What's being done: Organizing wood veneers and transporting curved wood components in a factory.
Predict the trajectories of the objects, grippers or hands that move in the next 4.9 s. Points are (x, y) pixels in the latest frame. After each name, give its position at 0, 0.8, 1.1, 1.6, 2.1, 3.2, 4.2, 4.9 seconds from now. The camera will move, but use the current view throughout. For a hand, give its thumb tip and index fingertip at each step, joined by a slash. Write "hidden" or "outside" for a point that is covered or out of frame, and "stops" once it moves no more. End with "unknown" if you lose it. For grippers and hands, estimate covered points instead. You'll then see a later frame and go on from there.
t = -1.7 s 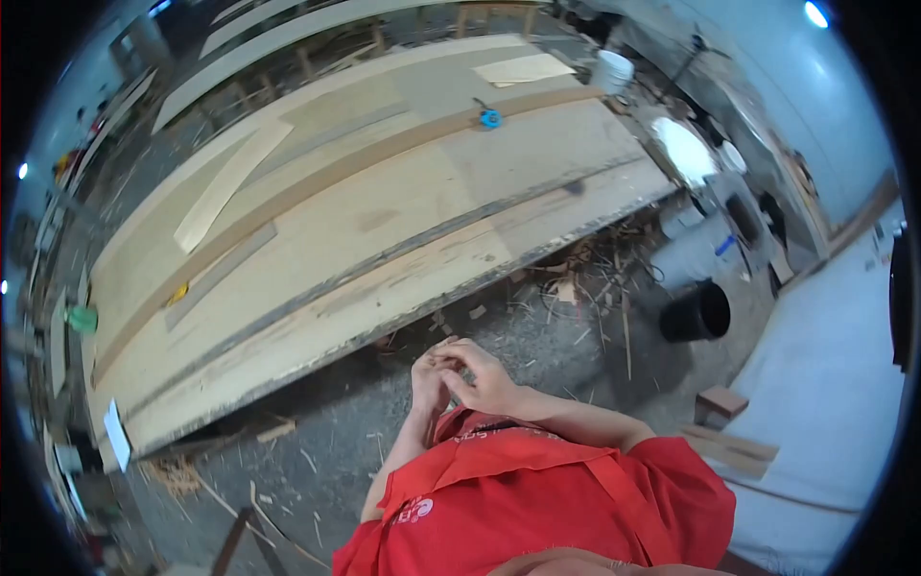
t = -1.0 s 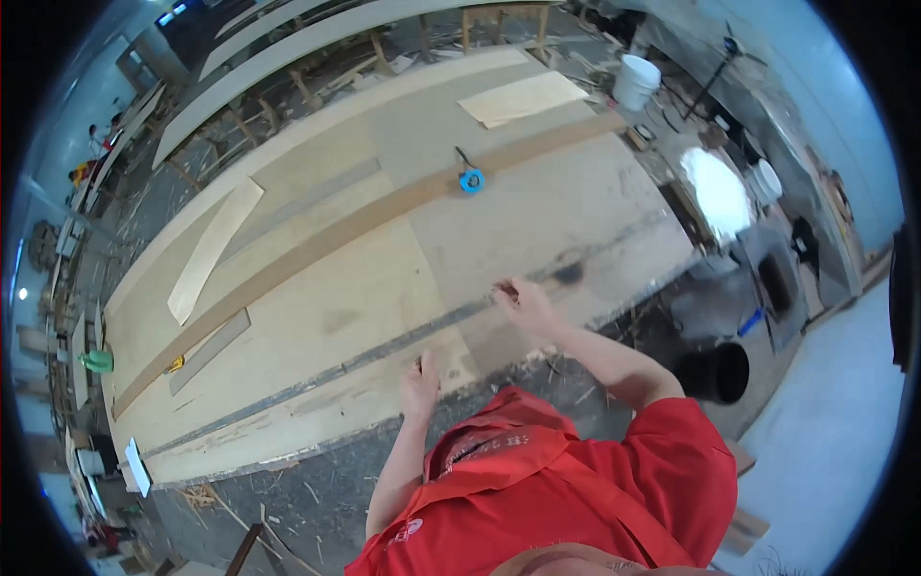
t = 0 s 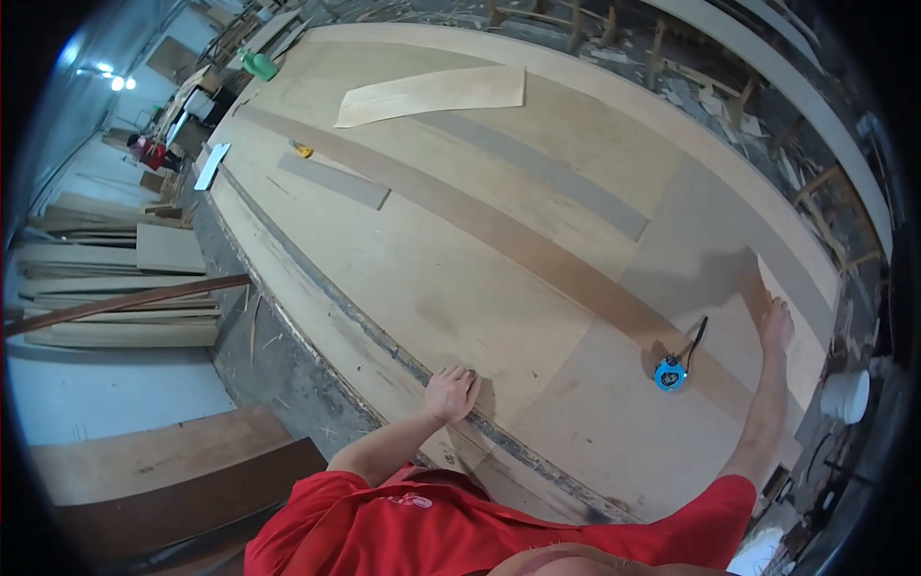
short wide veneer sheet: (777, 305) (275, 359) (183, 357) (179, 317) (167, 272) (156, 238) (130, 217) (130, 190)
medium narrow veneer sheet: (432, 91) (432, 91) (432, 91) (432, 91) (441, 103) (200, 211) (155, 211) (157, 190)
left hand: (477, 381)/(469, 382) (348, 384)/(341, 356) (251, 373)/(242, 365) (188, 338)/(189, 335) (170, 304)/(171, 305) (173, 255)/(177, 253) (152, 220)/(151, 221) (142, 197)/(143, 196)
right hand: (769, 311)/(772, 307) (271, 381)/(260, 373) (186, 378)/(179, 369) (252, 251)/(259, 242) (363, 130)/(364, 122) (158, 210)/(159, 207) (138, 212)/(138, 215) (155, 179)/(160, 171)

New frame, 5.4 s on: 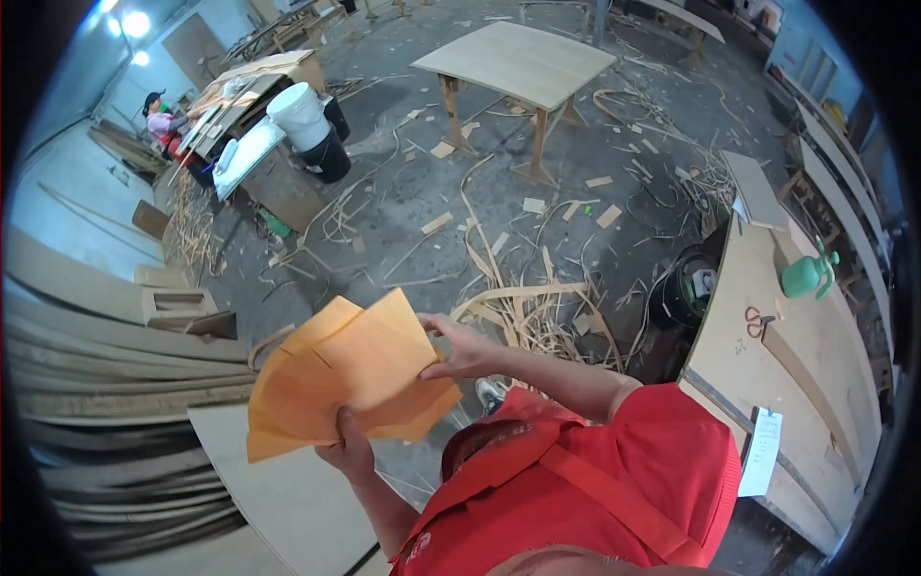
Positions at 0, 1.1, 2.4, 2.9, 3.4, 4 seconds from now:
short wide veneer sheet: (317, 377) (398, 84) (342, 25) (308, 46) (281, 73) (291, 52)
medium narrow veneer sheet: (367, 363) (385, 71) (335, 26) (306, 47) (283, 77) (291, 55)
left hand: (343, 414)/(333, 399) (344, 140)/(345, 139) (336, 54)/(338, 54) (308, 65)/(308, 66) (274, 89)/(273, 93) (315, 52)/(314, 57)
right hand: (425, 373)/(416, 318) (397, 100)/(396, 98) (376, 38)/(380, 38) (359, 27)/(360, 28) (359, 32)/(362, 33) (363, 32)/(366, 34)

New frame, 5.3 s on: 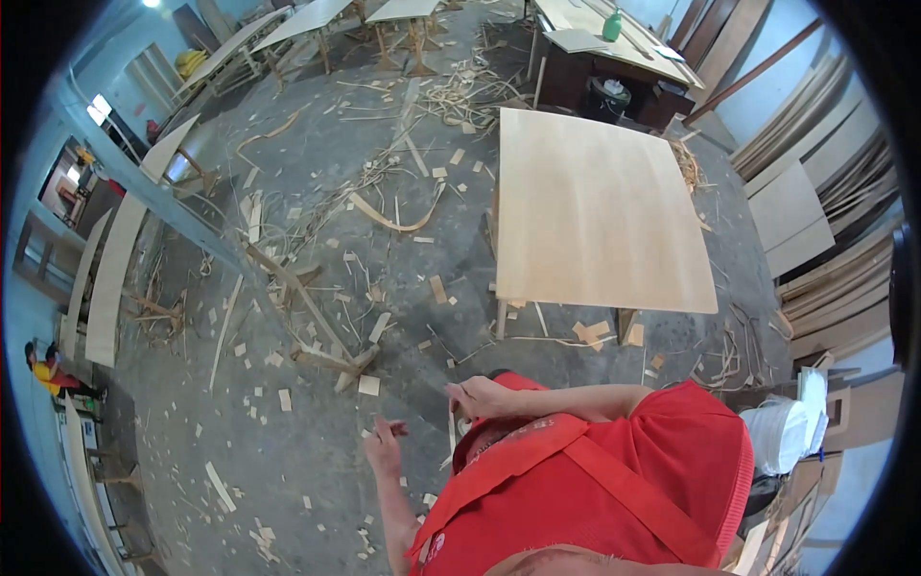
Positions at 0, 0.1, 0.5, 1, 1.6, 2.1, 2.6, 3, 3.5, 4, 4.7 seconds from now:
left hand: (384, 419)/(401, 424) (366, 379)/(383, 381) (351, 289)/(356, 299) (346, 191)/(352, 205) (426, 76)/(426, 84) (442, 59)/(437, 67) (472, 25)/(469, 29) (493, 17)/(489, 21) (508, 13)/(504, 16) (543, 6)/(544, 13) outside
right hand: (450, 389)/(459, 411) (445, 371)/(449, 389) (390, 268)/(386, 276) (381, 181)/(382, 187) (435, 103)/(434, 109) (469, 48)/(469, 53) (492, 24)/(492, 28) (543, 26)/(546, 31) (569, 33)/(576, 36) (567, 6)/(571, 13) outside

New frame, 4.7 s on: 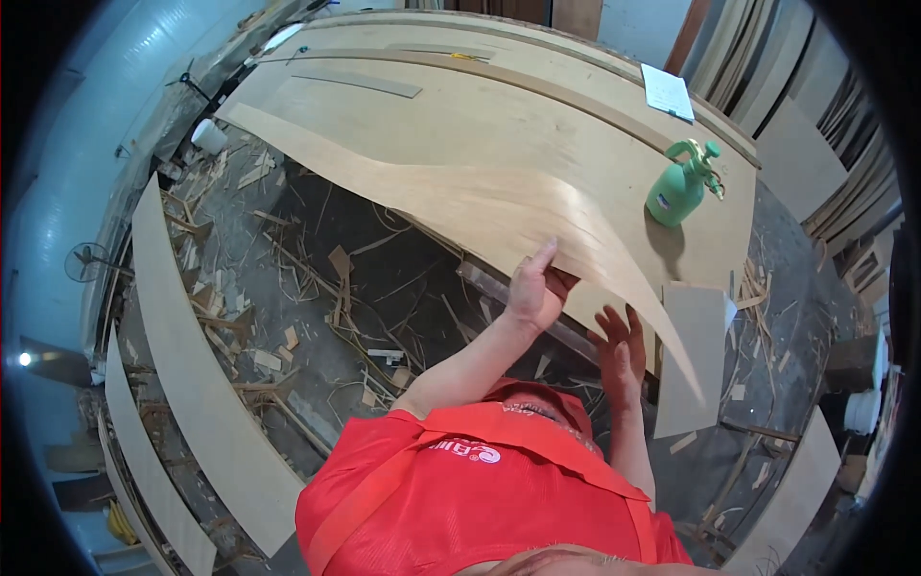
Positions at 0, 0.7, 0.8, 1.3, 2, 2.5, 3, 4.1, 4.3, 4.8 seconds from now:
long flexible veneer strip: (439, 194) (542, 311) (557, 330) (588, 489) outside outside outside hidden hidden hidden
left hand: (550, 240)/(565, 230) (433, 290)/(475, 290) (436, 286)/(474, 282) (423, 299)/(440, 292) unknown
right hand: (630, 340)/(626, 308) (794, 542)/(799, 515) (790, 560)/(798, 531) outside outside outside outside unknown

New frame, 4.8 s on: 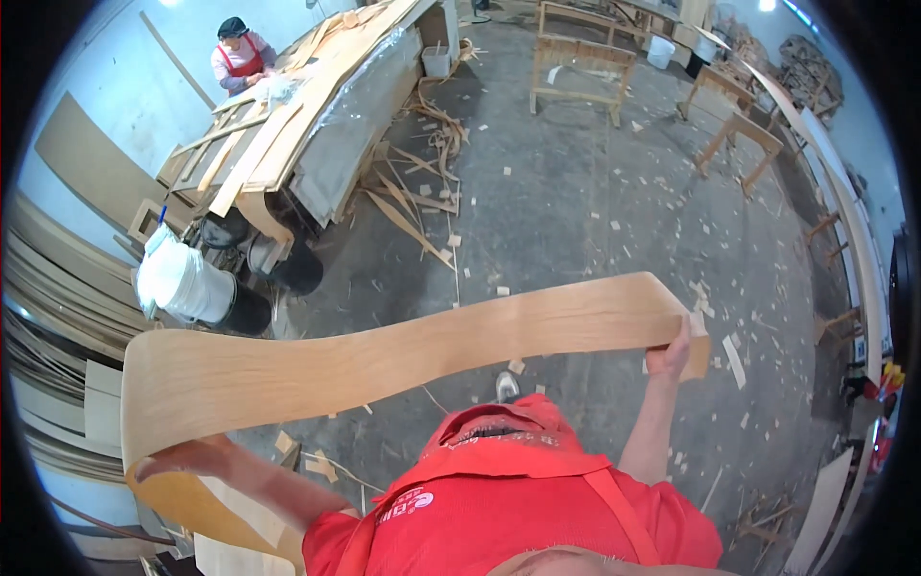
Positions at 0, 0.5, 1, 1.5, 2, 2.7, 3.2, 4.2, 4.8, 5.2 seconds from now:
long flexible veneer strip: (381, 361) (349, 129) (326, 58) (354, 13) outside outside outside (393, 14) stops
left hand: (137, 477)/(132, 411) (144, 224)/(148, 236) (184, 100)/(191, 97) (209, 65)/(203, 64) (243, 47)/(233, 45) (301, 27)/(293, 33) (331, 18)/(323, 24) (359, 43)/(357, 46) (369, 36)/(367, 40) (364, 33)/(362, 38)
right hand: (687, 317)/(675, 307) (576, 104)/(569, 106) (510, 28)/(506, 31) outside/(465, 3) outside outside outside outside/(417, 0) outside outside

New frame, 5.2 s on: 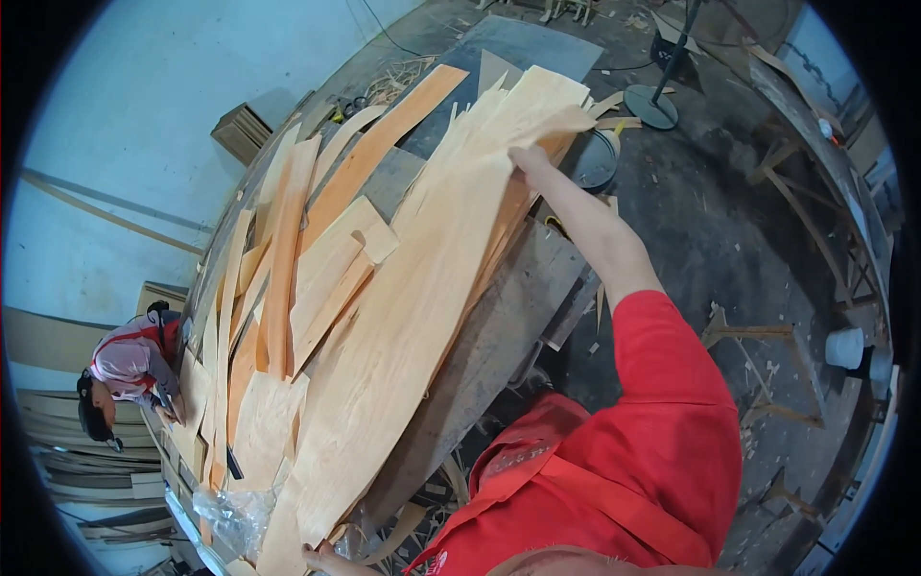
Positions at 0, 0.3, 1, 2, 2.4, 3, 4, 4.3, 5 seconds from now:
long flexible veneer strip: (391, 331) (377, 330) (400, 325) (317, 478) (303, 489) (318, 549) (273, 563) (272, 559) (275, 573)
left hand: (299, 542)/(298, 533) (288, 547)/(287, 539) (292, 538)/(292, 530) (317, 504)/(314, 498) (348, 571)/(337, 545) outside outside outside outside
right hand: (505, 148)/(507, 147) (466, 129)/(467, 129) (511, 144)/(519, 150) (345, 486)/(348, 490) (309, 477)/(309, 478) (310, 470)/(306, 473) (313, 529)/(321, 529) (306, 517)/(307, 511) (331, 528)/(337, 521)

